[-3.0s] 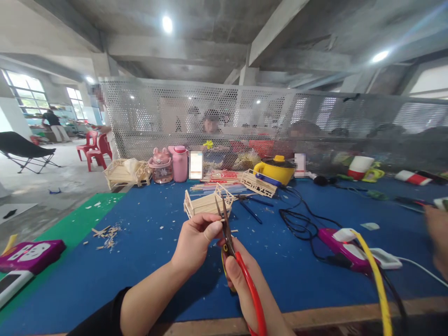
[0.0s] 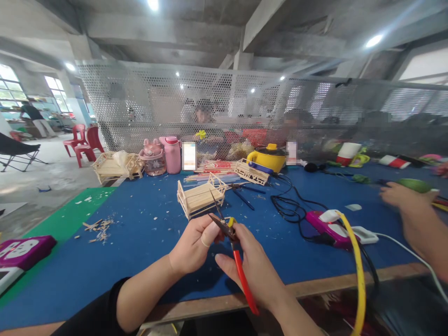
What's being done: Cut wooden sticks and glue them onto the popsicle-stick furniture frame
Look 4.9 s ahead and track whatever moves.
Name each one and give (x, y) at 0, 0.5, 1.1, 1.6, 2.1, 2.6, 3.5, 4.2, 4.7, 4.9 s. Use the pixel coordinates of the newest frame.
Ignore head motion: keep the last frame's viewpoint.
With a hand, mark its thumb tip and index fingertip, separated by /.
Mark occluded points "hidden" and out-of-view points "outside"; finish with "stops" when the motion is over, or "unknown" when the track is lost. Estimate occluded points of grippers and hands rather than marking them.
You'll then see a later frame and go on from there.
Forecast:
scissors with red and yellow handles: (234, 245) (233, 247) (237, 248) (236, 244) (249, 223) (244, 219) (233, 242) (227, 243) stops
thin wooden sticks: (223, 227) (223, 226) (224, 226) (226, 227) (230, 234) (226, 222) (220, 222) stops
left hand: (219, 220)/(223, 238) (221, 223)/(220, 242) (222, 224)/(222, 242) (227, 227)/(224, 246) (231, 239)/(231, 245) (226, 229)/(231, 228) (218, 213)/(218, 236) (213, 215)/(216, 238) (217, 220)/(219, 240) (218, 222)/(216, 237)
right hand: (220, 254)/(221, 236) (226, 251)/(223, 243) (228, 248)/(234, 231) (224, 244)/(229, 229) (231, 224)/(239, 215) (226, 220)/(228, 223) (237, 254)/(221, 238) (223, 252)/(213, 239) (221, 249)/(217, 241) (218, 250)/(216, 238)

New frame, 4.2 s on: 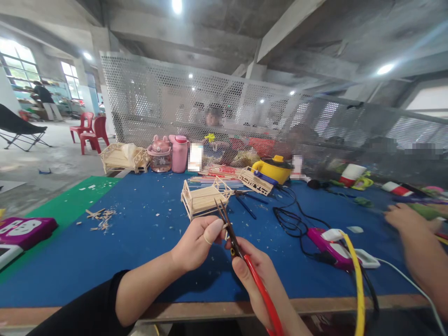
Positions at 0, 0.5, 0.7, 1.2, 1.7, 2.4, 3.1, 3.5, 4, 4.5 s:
scissors with red and yellow handles: (236, 248) (235, 246) (236, 248) (249, 242) (274, 244) (273, 240) stops
thin wooden sticks: (225, 227) (226, 228) (227, 227) (231, 229) (231, 232) (208, 211) (198, 206) (194, 205) stops
left hand: (224, 218)/(223, 242) (226, 224)/(225, 244) (226, 226)/(222, 241) (230, 232)/(231, 242) (232, 237)/(231, 246) (209, 213)/(207, 226) (174, 189)/(179, 192) (178, 183)/(181, 190) (194, 210)/(190, 211) (193, 212)/(192, 188)
right hand: (231, 257)/(220, 243) (227, 254)/(221, 245) (225, 255)/(221, 242) (240, 241)/(234, 242) (266, 246)/(275, 250) (212, 211)/(203, 213) (200, 205)/(198, 209) (197, 206)/(194, 209) stops

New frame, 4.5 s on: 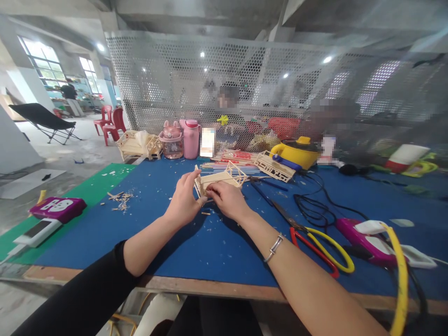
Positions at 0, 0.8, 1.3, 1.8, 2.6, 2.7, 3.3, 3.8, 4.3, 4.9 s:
blue hot glue gun: (286, 162) (286, 162) (286, 162) (271, 169) (235, 185) (235, 185) (233, 185) (234, 186) (233, 187) (289, 156)
left hand: (204, 197)/(203, 172) (212, 195)/(212, 193) (206, 194)/(209, 193) (199, 184)/(202, 193) (196, 185)/(197, 189) (195, 185)/(197, 189) (196, 185)/(197, 190) (196, 185)/(197, 190) (196, 186)/(197, 190) (193, 178)/(192, 183)
right hand: (208, 192)/(206, 193) (213, 191)/(211, 196) (263, 159)/(258, 162) unknown

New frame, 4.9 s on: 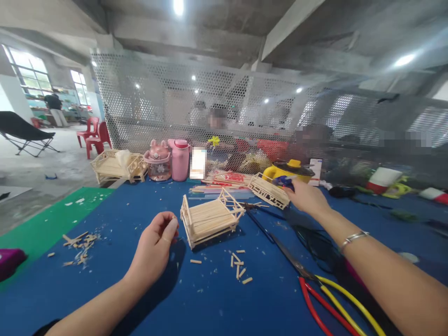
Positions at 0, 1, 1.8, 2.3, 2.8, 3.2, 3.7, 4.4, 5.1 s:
blue hot glue gun: (284, 183) hidden (284, 192) stops
thin wooden sticks: hidden (193, 240) (205, 258) (201, 228) (195, 232) (196, 232) (195, 232) (197, 232) hidden
left hand: (178, 218)/(177, 223) (193, 237)/(195, 243) (208, 259)/(207, 271) (183, 232)/(185, 234) (190, 248)/(189, 245) (190, 246)/(190, 243) (189, 246)/(190, 243) (189, 246)/(190, 243) (180, 242)/(183, 237)

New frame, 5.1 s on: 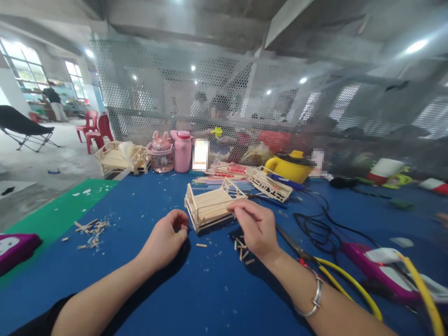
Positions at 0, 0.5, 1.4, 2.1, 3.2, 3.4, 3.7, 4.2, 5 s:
scissors with red and yellow handles: (305, 256) (305, 256) (313, 265) (319, 286) (299, 276) (289, 274) (286, 272) (293, 287) (295, 265)
short wooden stick piece: hidden hidden hidden (263, 246) (254, 231) (261, 241) (262, 254) (262, 260) (254, 257)
left hand: (187, 228)/(189, 223) (206, 233)/(201, 242) (243, 250)/(245, 254) (269, 245)/(257, 241) (266, 238)/(253, 234) (270, 245)/(262, 250) (273, 253)/(266, 261) (276, 263)/(262, 269) (262, 261)/(256, 254)
right hand: (239, 207)/(229, 215) (324, 271)/(351, 316) (333, 284)/(320, 270) (326, 324)/(292, 280) (287, 293)/(274, 263) (277, 302)/(270, 262) (274, 308)/(270, 265) (275, 303)/(270, 273) (277, 268)/(280, 258)

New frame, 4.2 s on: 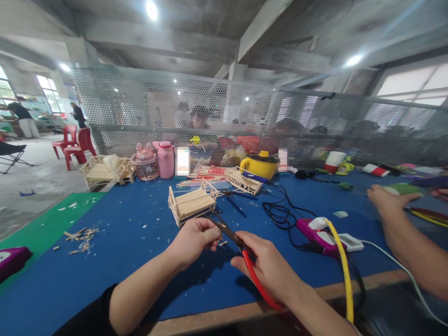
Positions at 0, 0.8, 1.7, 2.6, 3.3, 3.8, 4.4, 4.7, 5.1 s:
scissors with red and yellow handles: (243, 246) (250, 235) (258, 230) (249, 231) (241, 229) stops
short wooden stick piece: (221, 231) (221, 234) hidden (214, 233) (188, 206) (183, 210) stops
left hand: (227, 229)/(222, 238) (225, 235)/(223, 233) (219, 226)/(220, 226) (216, 229)/(212, 234) (173, 216)/(167, 197) (181, 214)/(170, 192) (180, 213)/(171, 193) stops
right hand: (230, 259)/(230, 242) (237, 239)/(242, 233) (255, 235)/(258, 230) (252, 236)/(242, 222) (189, 207)/(184, 209) (187, 211)/(181, 211) stops

